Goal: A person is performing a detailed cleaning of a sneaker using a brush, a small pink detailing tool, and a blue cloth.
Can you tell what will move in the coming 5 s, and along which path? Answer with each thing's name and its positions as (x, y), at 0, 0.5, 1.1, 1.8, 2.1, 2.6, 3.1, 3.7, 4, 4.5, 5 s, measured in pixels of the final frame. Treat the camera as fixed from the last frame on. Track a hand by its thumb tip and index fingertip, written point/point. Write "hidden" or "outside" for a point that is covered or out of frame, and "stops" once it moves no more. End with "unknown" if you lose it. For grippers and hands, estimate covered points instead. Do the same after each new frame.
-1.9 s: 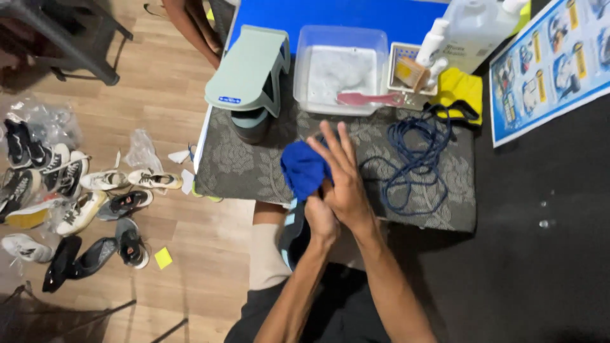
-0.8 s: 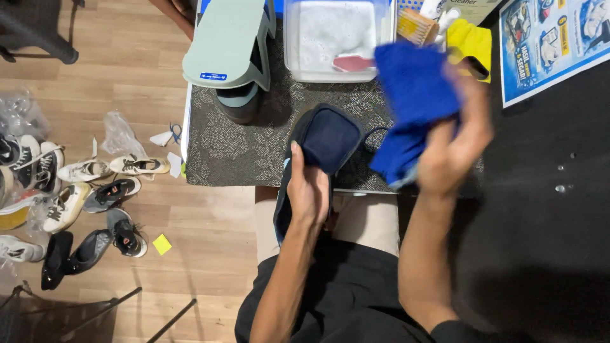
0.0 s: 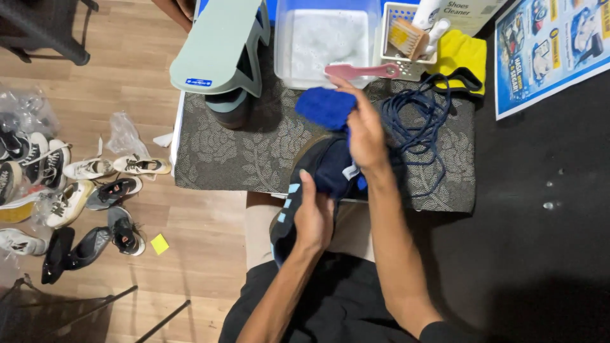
black sneaker with light blue stripes: (310, 191) (306, 183) (292, 190) (301, 166) (300, 172) (300, 167) (299, 181) (304, 170) stops
blue cloth: (326, 108) (326, 168) (327, 151) (378, 133) stops
gray-blue patterned insole: hidden hidden hidden hidden hidden hidden (288, 210) (295, 198) stops
left hand: (302, 181)/(324, 173) (297, 162)/(318, 162) (299, 169)/(322, 163) (291, 139)/(308, 133) (294, 139)/(316, 142) (295, 139)/(318, 138) (309, 149)/(284, 109) (272, 106)/(282, 115) (307, 127)/(305, 109) (306, 122)/(306, 111) (266, 104)/(276, 100)
right hand: (352, 109)/(339, 85) (323, 184)/(307, 171) (324, 149)/(317, 137) (318, 150)/(344, 109) (312, 143)/(320, 141) (332, 133)/(332, 143) (338, 122)/(328, 131) (340, 115)/(330, 117) stops

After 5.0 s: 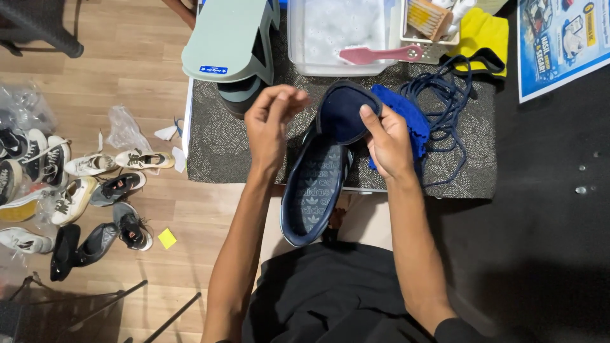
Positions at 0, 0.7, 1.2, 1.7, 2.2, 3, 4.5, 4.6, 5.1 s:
black sneaker with light blue stripes: (324, 160) (324, 162) (323, 161) (323, 163) (325, 163) (312, 182) (314, 175) stops
blue cloth: (407, 119) (407, 119) (407, 119) (407, 119) (391, 130) (324, 103) (354, 106) (355, 105) (343, 113)
left hand: (288, 92)/(297, 87) (326, 114)/(332, 97) (325, 103)/(323, 101) (308, 103)/(309, 96) (324, 112)/(334, 99) (324, 66)/(344, 75) (322, 104)/(322, 97) (329, 105)/(332, 97) (330, 110)/(337, 108)
right hand: (363, 104)/(353, 103) (361, 105)/(351, 104) (359, 107)/(351, 105) (362, 105)/(352, 103) (388, 140)/(394, 113) (308, 136)/(335, 82) (366, 114)/(362, 91) (364, 119)/(369, 88) (348, 137)/(352, 124)

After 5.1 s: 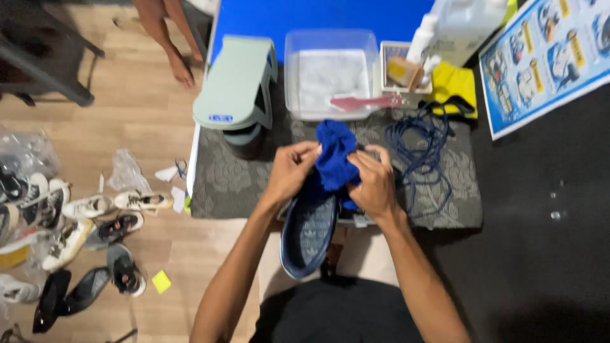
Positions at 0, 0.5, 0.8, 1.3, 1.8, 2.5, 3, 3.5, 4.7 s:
black sneaker with light blue stripes: (311, 212) (312, 211) (316, 205) (315, 212) (314, 207) (313, 206) (302, 220) (299, 239) (312, 205)
blue cloth: (336, 157) (363, 161) (375, 167) (392, 180) (383, 192) (405, 205) (327, 171) (330, 172) (429, 191)
gray-blue patterned insole: (311, 232) (311, 238) (311, 236) (312, 247) hidden hidden hidden hidden hidden
left hand: (324, 155)/(331, 153) (332, 170)/(326, 155) (340, 175)/(335, 155) (322, 168)/(307, 143) (334, 212)/(329, 203) (314, 164)/(314, 166) (342, 189)/(342, 188) (354, 205)/(343, 203) (337, 178)/(333, 198)
right hand: (342, 178)/(345, 166) (375, 171)/(377, 158) (401, 163)/(418, 127) (431, 159)/(432, 135) (406, 174)/(404, 149) (414, 185)/(412, 164) (342, 194)/(319, 173) (339, 223)/(324, 162) (395, 178)/(401, 158)

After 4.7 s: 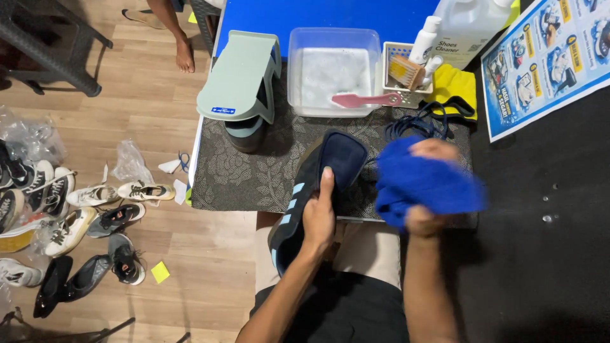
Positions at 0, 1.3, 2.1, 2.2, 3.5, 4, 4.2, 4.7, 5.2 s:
black sneaker with light blue stripes: (310, 195) (303, 202) (299, 213) (298, 212) (313, 199) (331, 183) (312, 175) (286, 192) (303, 199)
blue cloth: (424, 184) (387, 173) (334, 185) (330, 189) (383, 183) (366, 208) (399, 214) (363, 212) (365, 215)
left hand: (334, 168)/(331, 190) (322, 177)/(323, 193) (338, 220)/(348, 215) (334, 216)/(345, 220) (320, 200)/(319, 209) (302, 184)/(340, 181) (273, 178)/(295, 185) (307, 160)/(321, 173) (339, 169)/(343, 186)
right hand: (391, 170)/(398, 151) (404, 169)/(398, 140) (323, 200)/(331, 137) (320, 207)/(331, 141) (380, 177)/(387, 147) (371, 199)/(352, 182) (440, 200)/(394, 181) (367, 194)/(366, 152) (389, 197)/(396, 176)

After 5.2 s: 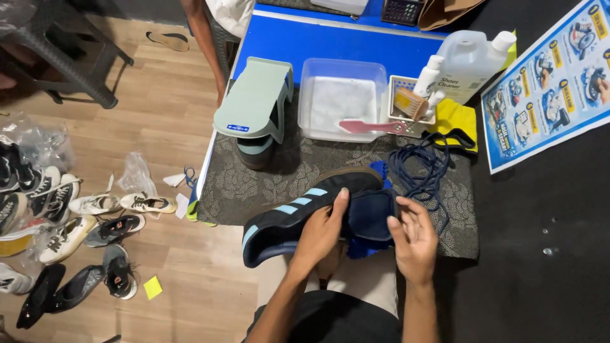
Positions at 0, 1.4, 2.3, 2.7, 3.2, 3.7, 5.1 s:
black sneaker with light blue stripes: (310, 214) (306, 190) (327, 189) stops
blue cloth: (370, 233) (392, 205) (443, 182) (390, 187) stops
gray-blue patterned insole: hidden hidden (335, 203) (335, 203) (335, 203) (335, 203) (331, 222)
left hand: (347, 187)/(348, 205) (286, 184)/(284, 165) (316, 202)/(295, 181) (331, 230)/(341, 228) (314, 220)/(344, 214) (310, 221)/(342, 212) (326, 223)/(347, 204)
right hand: (393, 219)/(401, 198) (426, 192)/(424, 182) (472, 182)/(458, 162) (397, 199)/(377, 180) (347, 215)/(352, 190) (353, 217)/(350, 198) (352, 217)/(352, 197)

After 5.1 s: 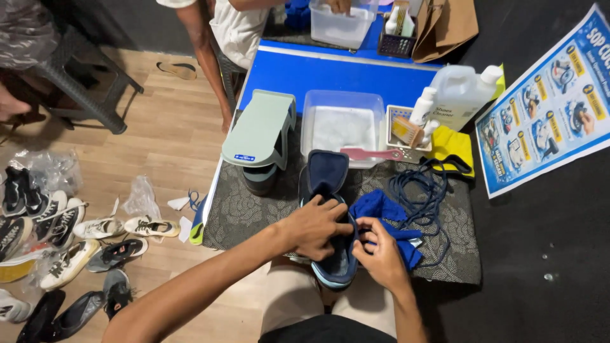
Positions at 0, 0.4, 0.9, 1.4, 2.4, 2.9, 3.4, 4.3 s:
gray-blue patterned insole: (335, 250) (332, 256) (333, 250) (331, 246) (337, 245) (382, 245) (389, 208) (450, 202)
left hand: (330, 249)/(350, 230) (340, 265)/(340, 249) (339, 244)/(344, 241) (340, 230)/(347, 225) (352, 286)/(347, 271) (342, 232)/(351, 222) (379, 219)/(373, 202) (301, 231)/(297, 205)
right hand: (355, 243)/(355, 223) (353, 244)/(356, 223) (354, 244)/(354, 223) (349, 254)/(347, 225) (363, 267)/(354, 262) (420, 297)/(423, 282) (398, 252)/(413, 230) (383, 240)/(377, 217)

